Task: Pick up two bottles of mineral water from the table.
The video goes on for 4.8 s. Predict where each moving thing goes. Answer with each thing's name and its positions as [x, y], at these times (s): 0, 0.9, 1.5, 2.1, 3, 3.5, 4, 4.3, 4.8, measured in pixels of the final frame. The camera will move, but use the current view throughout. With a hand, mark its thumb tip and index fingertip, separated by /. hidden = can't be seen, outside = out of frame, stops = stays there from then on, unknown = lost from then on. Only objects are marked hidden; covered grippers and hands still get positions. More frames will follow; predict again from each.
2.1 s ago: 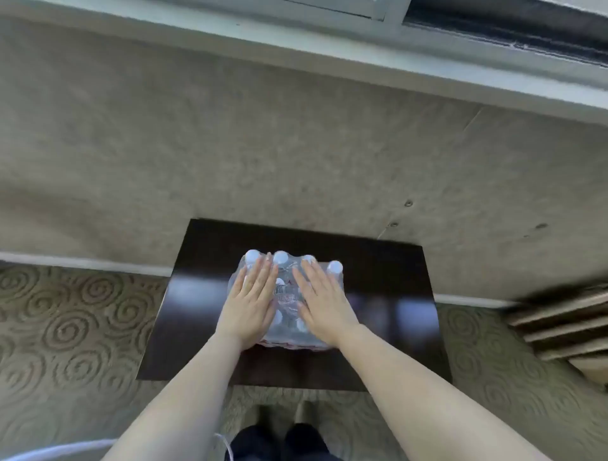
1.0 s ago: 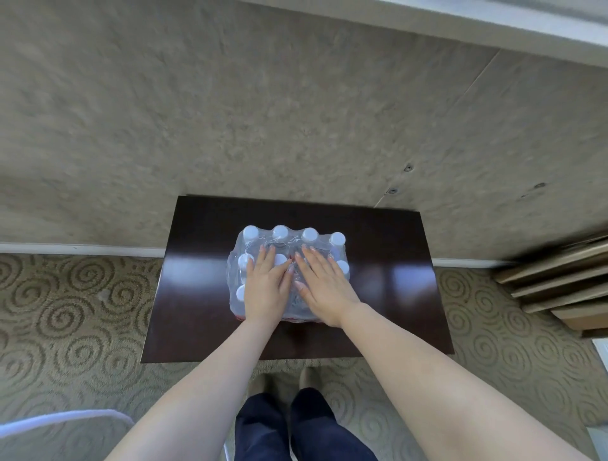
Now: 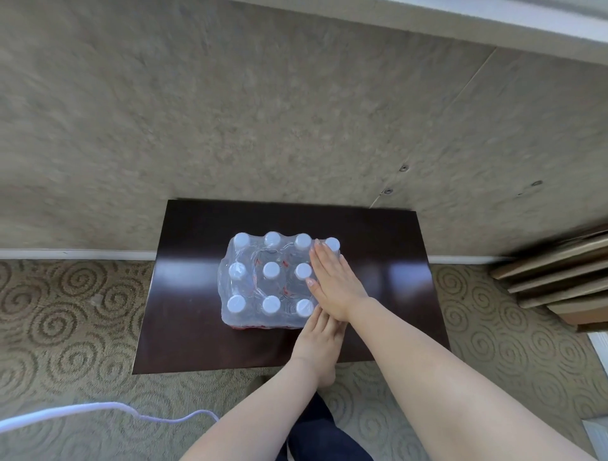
clear water bottle with white cap: [272, 274] [272, 273] [273, 275] [270, 266] [273, 224] [274, 226] [258, 228] [243, 223] [112, 261]
clear water bottle with white cap: [302, 275] [302, 275] [302, 275] [302, 275] [302, 275] [301, 276] [300, 273] [300, 234] [200, 235]
left hand: [331, 351]/[346, 304] [271, 277]/[277, 253] [272, 279]/[265, 269] [283, 250]/[274, 236] [278, 170]/[275, 169] [282, 170]/[281, 179] [264, 169]/[265, 171] [243, 149]/[244, 150] [66, 142]/[69, 146]
right hand: [312, 275]/[315, 246] [308, 278]/[314, 248] [309, 280]/[314, 249] [309, 283]/[315, 249] [307, 285]/[305, 250] [300, 279]/[302, 264] [296, 265]/[305, 233] [299, 188]/[309, 188] [150, 129]/[165, 147]

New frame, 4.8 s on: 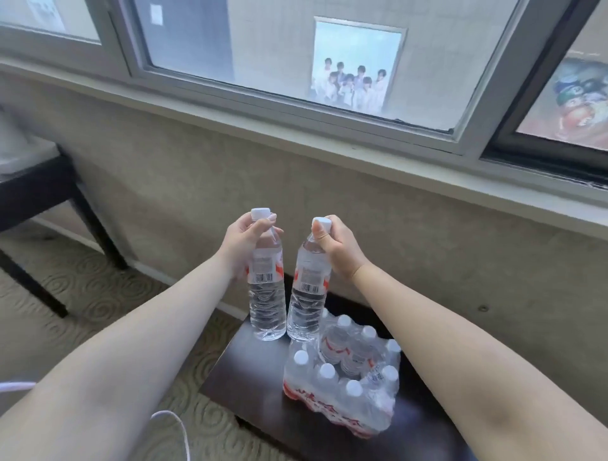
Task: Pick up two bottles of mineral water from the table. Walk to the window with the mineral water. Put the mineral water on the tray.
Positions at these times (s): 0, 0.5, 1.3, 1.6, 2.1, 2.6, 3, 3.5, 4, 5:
clear water bottle with white cap: [266, 277] [96, 365] outside outside outside outside outside outside outside outside
clear water bottle with white cap: [311, 280] [176, 328] outside outside outside outside outside outside outside outside
left hand: [275, 219]/[274, 221] [75, 289]/[73, 291] outside outside outside outside outside outside outside outside
right hand: [311, 222]/[312, 231] [143, 264]/[155, 273] outside outside outside outside outside outside outside outside

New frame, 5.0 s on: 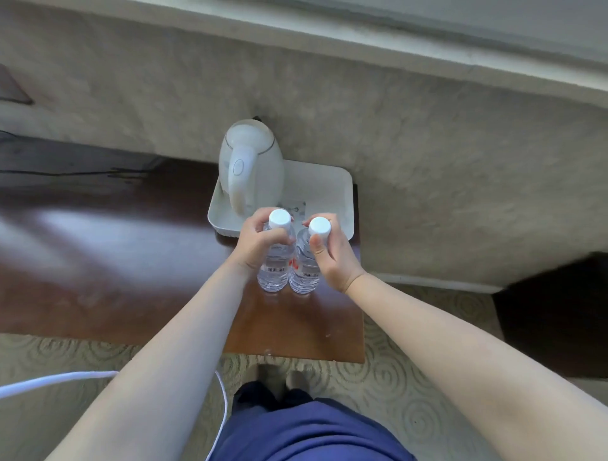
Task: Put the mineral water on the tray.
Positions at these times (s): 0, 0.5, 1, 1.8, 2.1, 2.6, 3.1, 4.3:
clear water bottle with white cap: [276, 255] [272, 264] [274, 260] [304, 172] [312, 158] [314, 154] [316, 151] [309, 142]
clear water bottle with white cap: [309, 259] [307, 265] [309, 264] [349, 172] [344, 163] [343, 155] [344, 151] [334, 145]
left hand: [293, 243]/[291, 223] [292, 260]/[297, 241] [279, 279]/[284, 230] [305, 190]/[310, 145] [316, 172]/[319, 137] [315, 166]/[315, 137] [335, 147]/[307, 130] [313, 141]/[313, 118]
right hand: [312, 225]/[312, 222] [300, 245]/[314, 231] [304, 282]/[305, 233] [345, 190]/[350, 145] [339, 176]/[344, 143] [334, 167]/[344, 137] [346, 152]/[334, 123] [323, 133]/[345, 123]

